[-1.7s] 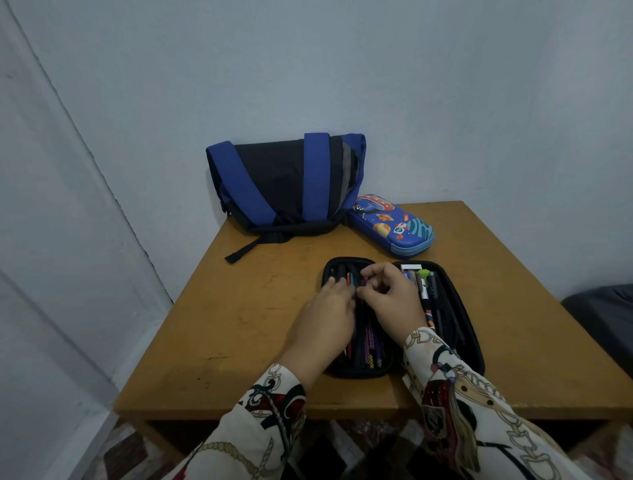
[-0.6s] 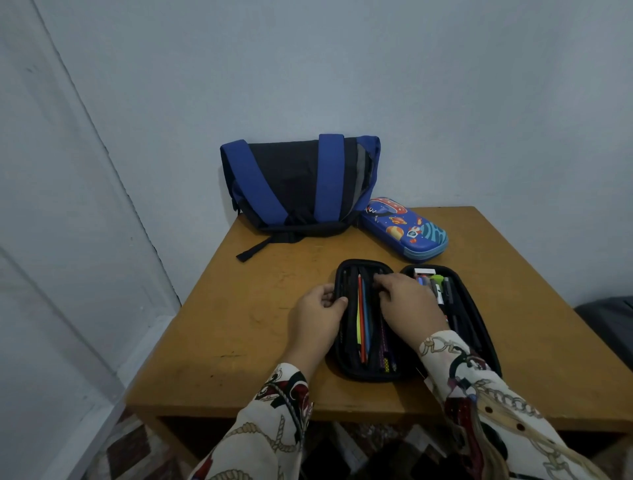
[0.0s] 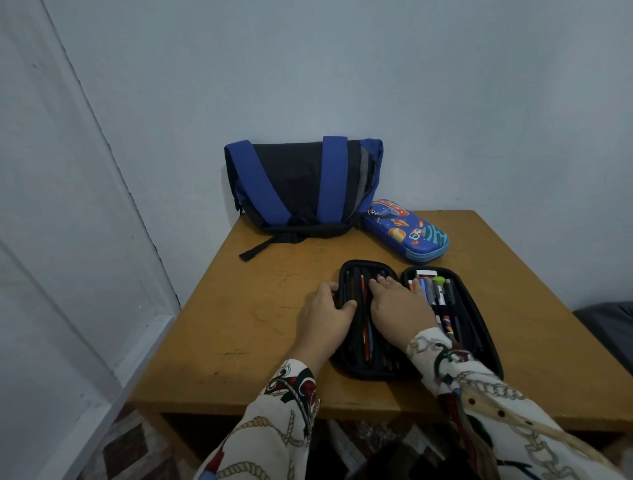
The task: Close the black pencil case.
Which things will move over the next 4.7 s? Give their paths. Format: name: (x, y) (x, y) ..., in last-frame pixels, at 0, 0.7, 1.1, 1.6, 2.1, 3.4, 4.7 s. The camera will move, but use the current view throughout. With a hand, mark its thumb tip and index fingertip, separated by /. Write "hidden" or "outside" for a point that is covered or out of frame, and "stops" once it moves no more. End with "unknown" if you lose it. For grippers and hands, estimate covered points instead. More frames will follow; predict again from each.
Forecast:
black pencil case with dinosaur lid: (413, 322) (406, 322) (399, 316) (421, 313) (420, 313) (406, 309) (347, 274)
left hand: (353, 297)/(341, 284) (326, 293)/(340, 279) (332, 279)/(342, 266) (397, 259)/(406, 249) (430, 268)/(432, 258) (403, 291)/(395, 292) (353, 263)/(333, 275)
right hand: (376, 291)/(370, 274) (467, 297)/(453, 295) (445, 285)/(436, 283) (453, 290)/(438, 284) (445, 290)/(430, 285) (422, 286)/(418, 303) (409, 305)/(416, 304)

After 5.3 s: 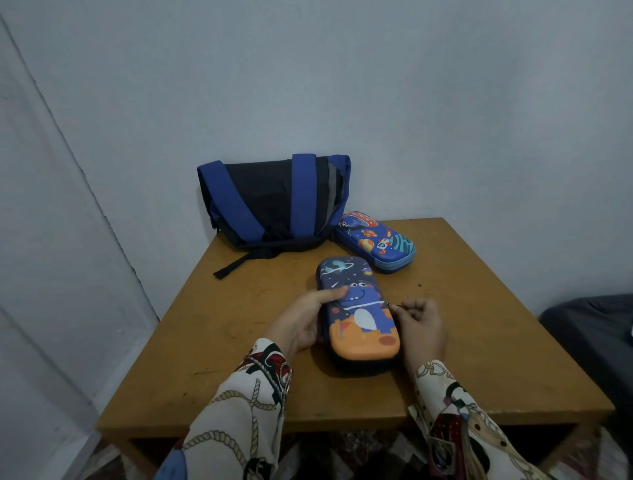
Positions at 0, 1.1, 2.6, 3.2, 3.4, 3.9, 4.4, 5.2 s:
black pencil case with dinosaur lid: (357, 312) (321, 307) (322, 293) stops
blue space-print pencil case: (375, 240) (375, 240) (375, 240) (368, 236) (370, 237) (397, 247) (430, 255) (438, 259)
left hand: (350, 293)/(349, 296) (307, 307)/(332, 276) (348, 298)/(318, 263) (346, 290)/(313, 263) (346, 290)/(313, 262) (346, 289)/(314, 264) (346, 290)/(314, 264) (330, 311)/(319, 263)
right hand: (393, 304)/(402, 306) (393, 308)/(391, 304) (396, 291)/(399, 280) (370, 257)/(387, 229) (367, 261)/(384, 233) (387, 270)/(417, 242) (413, 276)/(453, 256) (421, 281)/(461, 262)

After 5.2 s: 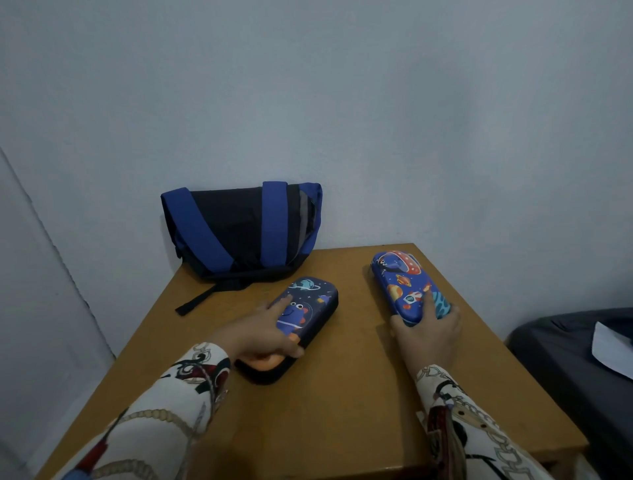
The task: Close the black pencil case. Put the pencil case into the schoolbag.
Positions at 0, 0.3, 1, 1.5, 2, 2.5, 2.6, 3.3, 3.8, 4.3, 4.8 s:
black pencil case with dinosaur lid: (292, 325) (317, 310) (356, 294) stops
blue, black and grey schoolbag: (243, 233) (243, 233) (243, 233) (243, 233) (243, 233) (243, 233) (243, 233) (244, 232) (241, 237) (254, 248) (253, 274)
left hand: (302, 350)/(290, 296) (340, 323)/(315, 281) (387, 304)/(351, 269) (386, 302)/(351, 271) (382, 302)/(350, 271) (300, 294)/(284, 282) (273, 311)/(262, 295) (265, 319)/(247, 297) (245, 303)/(212, 286) (237, 237)/(235, 228) (264, 256)/(249, 264)
right hand: (394, 312)/(433, 291) (403, 312)/(443, 297) (399, 314)/(442, 296) (399, 314)/(442, 297) (399, 315)/(440, 297) (377, 279)/(401, 257) (351, 260)/(366, 238) (282, 237)/(301, 238) (292, 223)/(299, 231) (320, 197)/(313, 205) (312, 229)/(307, 247)

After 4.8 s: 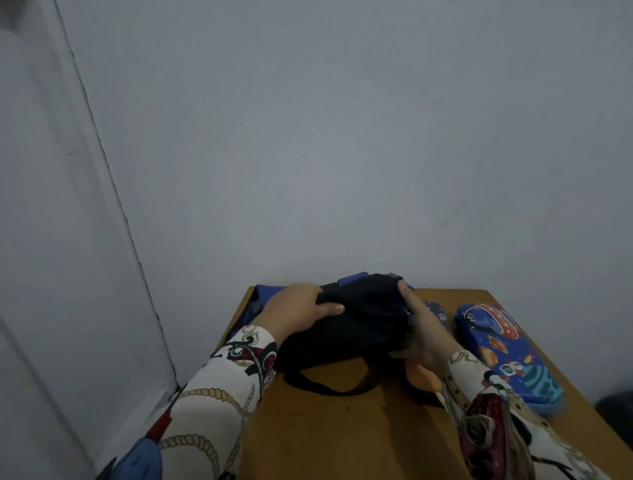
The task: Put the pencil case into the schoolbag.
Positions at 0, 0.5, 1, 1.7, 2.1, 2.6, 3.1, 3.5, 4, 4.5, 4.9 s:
blue, black and grey schoolbag: (330, 322) (319, 344) (321, 338) (313, 330) (276, 324) (305, 311) (312, 349) (314, 358) stops
left hand: (344, 305)/(325, 309) (337, 287)/(336, 299) (304, 317)/(284, 334) (282, 345)/(290, 360) (273, 351)/(271, 358) (345, 353)/(357, 359) (279, 351)/(277, 336) (326, 399)/(324, 377) (223, 402)/(227, 400) (241, 398)/(238, 392) (234, 413)/(233, 426)
right hand: (397, 283)/(385, 296) (346, 353)/(372, 330) (339, 323)/(370, 291) (310, 329)/(338, 312) (352, 341)/(370, 334) (362, 324)/(386, 280) (408, 388)/(386, 392) (356, 385)/(358, 342) (342, 411)/(332, 376) (247, 397)/(247, 372) (250, 390)/(250, 368)

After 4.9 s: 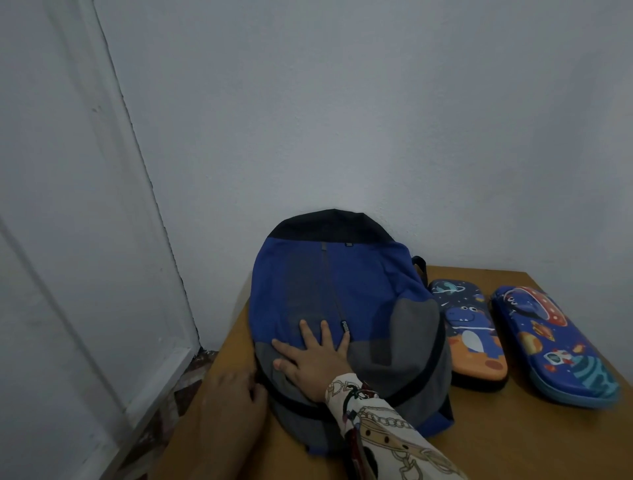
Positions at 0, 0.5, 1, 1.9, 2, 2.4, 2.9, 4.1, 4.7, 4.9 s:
blue, black and grey schoolbag: (345, 330) (346, 329) (345, 328) (348, 330) (348, 329) (348, 330) (351, 331) (343, 336) (339, 353) (335, 355)
left hand: (258, 379)/(258, 391) (272, 412)/(267, 424) (290, 409)/(287, 425) (301, 410)/(298, 381) (302, 412)/(294, 366) (293, 410)/(290, 405) (365, 412)/(352, 357) (378, 441)/(401, 411) (353, 395)/(359, 395) (317, 314)/(341, 325)
right hand: (275, 358)/(274, 336) (276, 357)/(275, 335) (294, 354)/(288, 342) (310, 419)/(324, 427) (322, 419)/(336, 426) (399, 411)/(410, 414) (463, 373)/(460, 376) (433, 300)/(438, 290) (412, 409)/(402, 394) (393, 393)/(380, 369)

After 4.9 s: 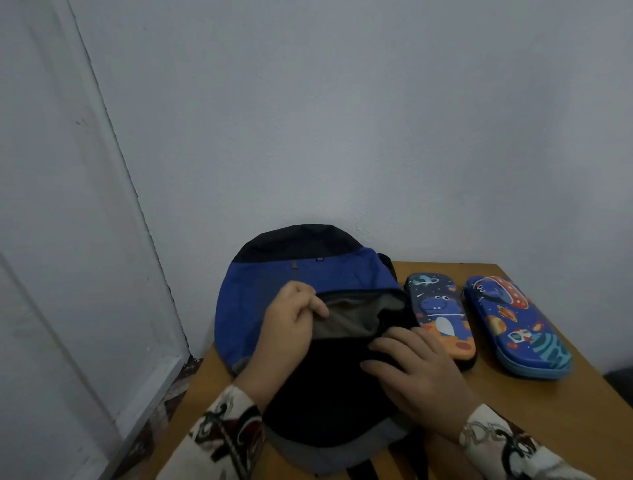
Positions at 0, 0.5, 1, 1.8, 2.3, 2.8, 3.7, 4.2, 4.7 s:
black pencil case with dinosaur lid: (441, 318) (441, 318) (441, 318) (385, 297) (346, 305) (357, 303) (376, 301) stops
blue space-print pencil case: (516, 326) (516, 326) (516, 326) (516, 326) (516, 326) (516, 326) (519, 324) (483, 305) (363, 333)
blue, black and grey schoolbag: (316, 341) (322, 341) (327, 344) (325, 336) (336, 330) (336, 331) (348, 340) (347, 340) (348, 329)
left hand: (300, 306)/(321, 314) (317, 383)/(293, 344) (282, 314)/(292, 321) (290, 281)/(301, 264) (316, 274)/(333, 251) (312, 293)/(326, 271) (317, 339)/(325, 323) (310, 318)/(317, 299) (332, 254)/(344, 234)
right hand: (370, 372)/(358, 351) (341, 358)/(333, 318) (422, 319)/(442, 304) (394, 339)/(386, 283) (332, 326)/(342, 295) (350, 310)/(356, 299) (482, 338)/(504, 304) (462, 326)/(465, 290) (355, 363)/(345, 313)

